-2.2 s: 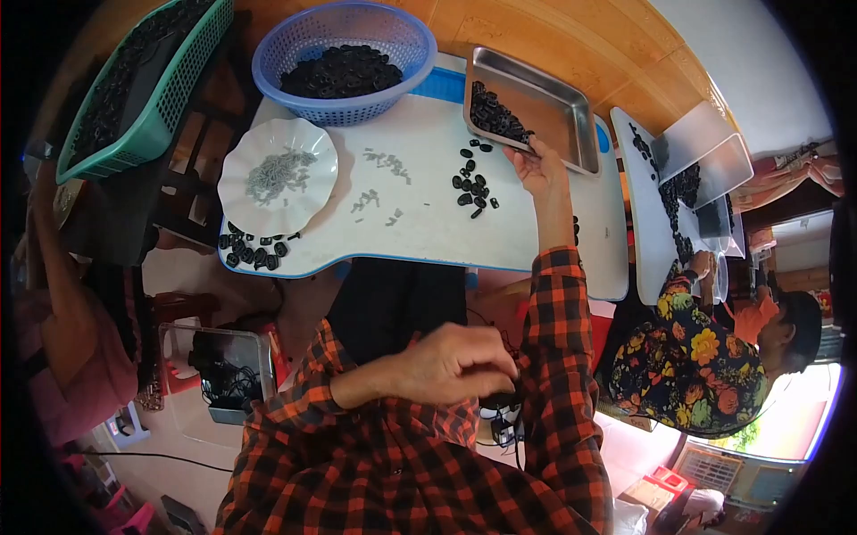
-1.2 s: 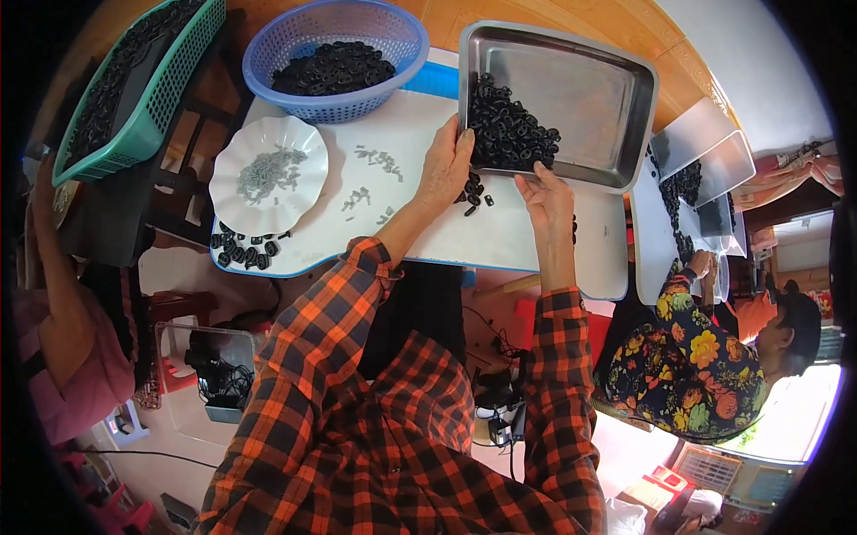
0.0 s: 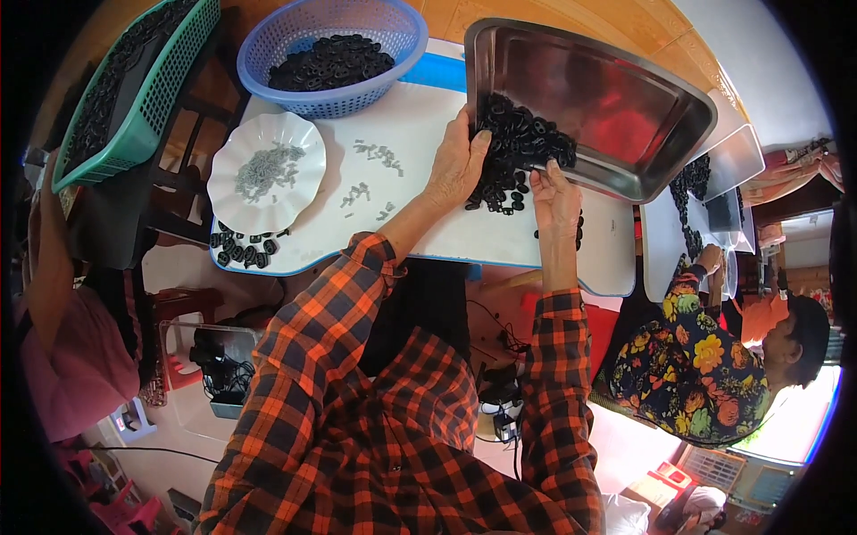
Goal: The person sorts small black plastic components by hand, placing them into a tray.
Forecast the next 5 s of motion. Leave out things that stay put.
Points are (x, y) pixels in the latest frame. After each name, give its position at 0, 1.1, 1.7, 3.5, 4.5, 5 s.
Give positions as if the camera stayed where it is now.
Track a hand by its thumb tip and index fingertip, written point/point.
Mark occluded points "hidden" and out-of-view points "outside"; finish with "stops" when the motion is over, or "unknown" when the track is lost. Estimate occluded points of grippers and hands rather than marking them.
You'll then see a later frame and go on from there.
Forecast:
rectangular metal tray: (585, 110) (592, 127) (586, 138) (592, 102) (540, 79) (536, 72)
heap of black plastic parts: (520, 142) (505, 163) (503, 171) (502, 175) stops
left hand: (485, 133)/(473, 106) (480, 130)/(476, 107) (479, 127)/(476, 114) (472, 125)/(471, 121) (478, 131)/(475, 119) (511, 129)/(508, 114)
right hand: (551, 162)/(556, 161) (563, 164)/(565, 163) (566, 166)/(573, 158) (593, 142)/(579, 141) (557, 117)/(557, 121) (558, 107)/(557, 110)

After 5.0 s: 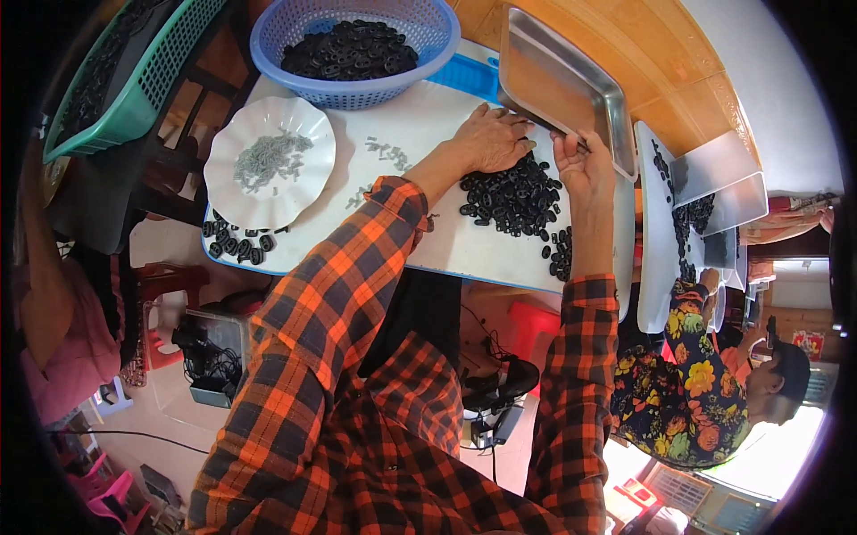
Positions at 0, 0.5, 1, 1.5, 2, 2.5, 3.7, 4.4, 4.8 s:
rectangular metal tray: (566, 91) (549, 107) stops
heap of black plastic parts: (513, 194) (510, 209) (511, 210) (506, 210) (496, 227) (496, 216) stops
left hand: (531, 144)/(529, 127) (529, 173)/(522, 169) (528, 168)/(521, 166) (525, 168)/(527, 157) (518, 187)/(520, 177) (507, 169)/(501, 159) (409, 291)/(412, 284) (416, 292)/(417, 288) (417, 291)/(417, 288)
right hand: (581, 129)/(580, 131) (562, 140)/(560, 139) (568, 148)/(558, 151) (546, 162)/(544, 160) (531, 180)/(530, 179) (541, 182)/(541, 176) (449, 126)/(435, 115) (457, 142)/(456, 133) (457, 135)/(451, 124)

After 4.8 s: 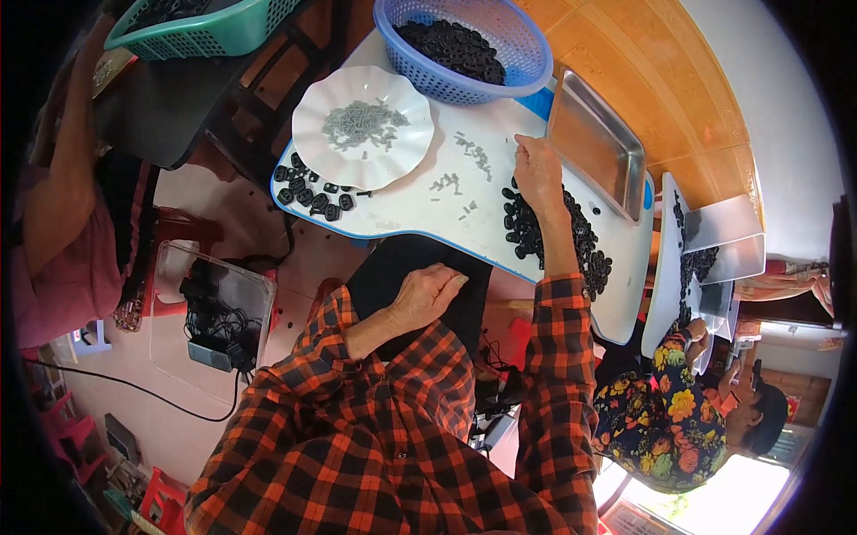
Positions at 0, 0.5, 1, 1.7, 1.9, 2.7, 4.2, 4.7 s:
left hand: (462, 281)/(460, 280) (461, 280)/(458, 279) (461, 280)/(457, 280) (464, 281)/(459, 282) (464, 281)/(459, 282) (463, 282)/(457, 282) (443, 264)/(446, 263) (466, 290)/(472, 284)
right hand: (522, 150)/(518, 139) (524, 151)/(517, 144) (509, 196)/(508, 191) (504, 192)/(499, 176) (501, 197)/(496, 183) (472, 221)/(471, 213) (470, 257)/(473, 256) (477, 291)/(476, 295)

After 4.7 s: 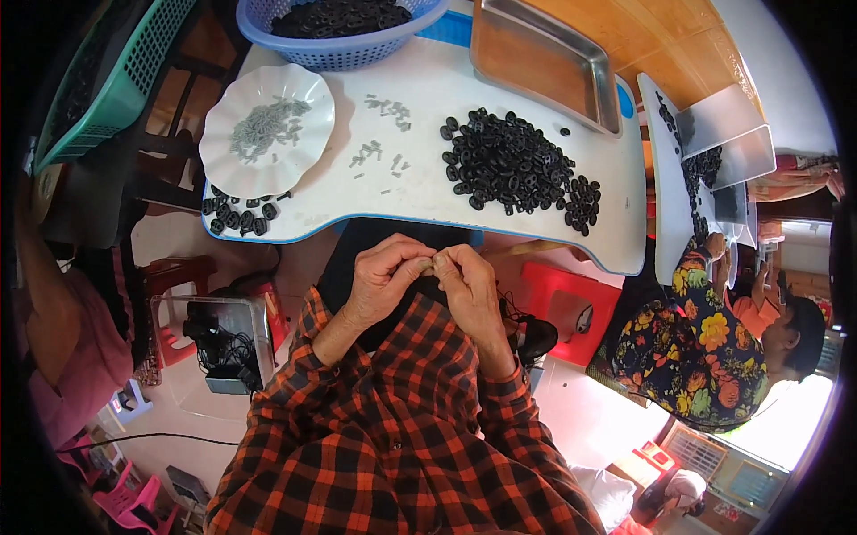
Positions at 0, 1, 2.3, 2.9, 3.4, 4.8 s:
small black plastic buckle piece: (509, 209) (508, 207) (443, 238) (437, 238) stops
left hand: (427, 261)/(432, 253) (428, 255)/(430, 258) (423, 231)/(437, 237) (419, 228)/(434, 238) (418, 230)/(428, 239) (421, 236)/(427, 245)
right hand: (440, 259)/(442, 263) (513, 216)/(518, 216) (453, 244)/(452, 232) (446, 245)/(446, 233) (438, 249)/(439, 238) (440, 251)/(444, 243)

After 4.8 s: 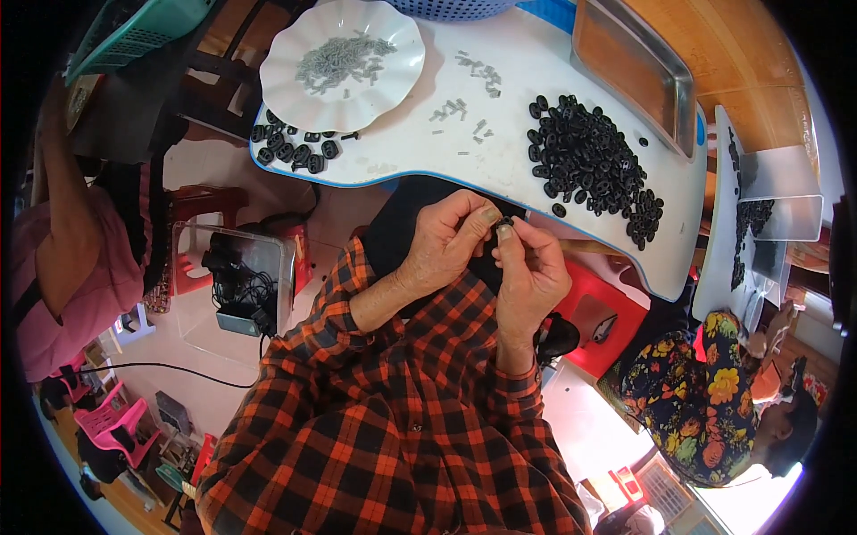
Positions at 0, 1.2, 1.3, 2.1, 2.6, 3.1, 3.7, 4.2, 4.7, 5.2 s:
small black plastic buckle piece: (505, 222) (506, 226) (506, 227) (499, 226) (499, 227) (501, 226) (506, 229) (516, 232) (564, 248) (556, 246)
small black plastic buckle frame: (558, 210) (558, 210) (558, 210) (558, 210) (558, 210) (558, 210) (558, 210) (558, 210) (558, 210) (545, 221)
left hand: (491, 211)/(493, 222) (494, 220)/(497, 219) (494, 219)/(496, 219) (492, 218)/(484, 217) (494, 218)/(489, 223) (492, 215)/(487, 219) (497, 218)/(496, 227) (502, 222)/(501, 229) (547, 226)/(558, 212) (544, 218)/(547, 211)
right hand: (507, 232)/(513, 224) (515, 234)/(516, 225) (514, 233)/(516, 224) (501, 236)/(508, 231) (503, 235)/(507, 229) (505, 234)/(509, 228) (510, 237)/(513, 230) (518, 243)/(522, 233) (567, 257)/(573, 250) (561, 256)/(566, 249)

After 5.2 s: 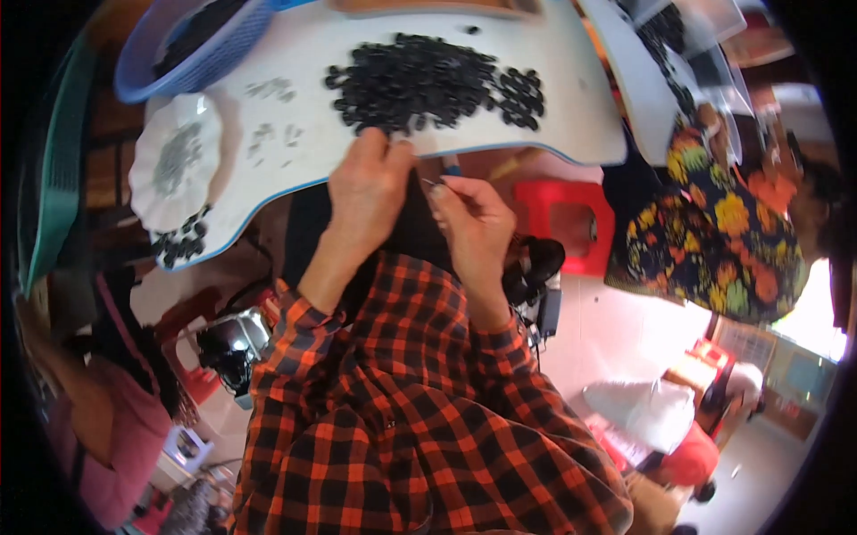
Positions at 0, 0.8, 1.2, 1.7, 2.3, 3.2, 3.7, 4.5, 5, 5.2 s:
small black plastic buckle piece: (431, 183) (433, 196) (416, 202) (420, 216) (403, 218) (391, 222) stops
small black plastic buckle frame: (403, 168) (402, 191) (386, 188) (391, 216) (378, 217) (372, 217) (372, 217) (377, 222) (382, 225) (383, 226)
left hand: (405, 166)/(401, 159) (391, 201)/(399, 182) (380, 208)/(386, 184) (394, 233)/(390, 196) (385, 234)/(383, 202) (374, 234)/(377, 197) (375, 234)/(375, 201) (382, 237)/(382, 207) (389, 241)/(386, 209) (389, 242)/(387, 212)
right hand: (441, 190)/(445, 180) (436, 207)/(440, 191) (418, 212)/(421, 198) (431, 224)/(434, 210) (412, 225)/(412, 211) (398, 227)/(400, 214) (395, 226)/(396, 212) (396, 226)/(397, 215) (399, 229)/(395, 223) (399, 228)/(396, 226)

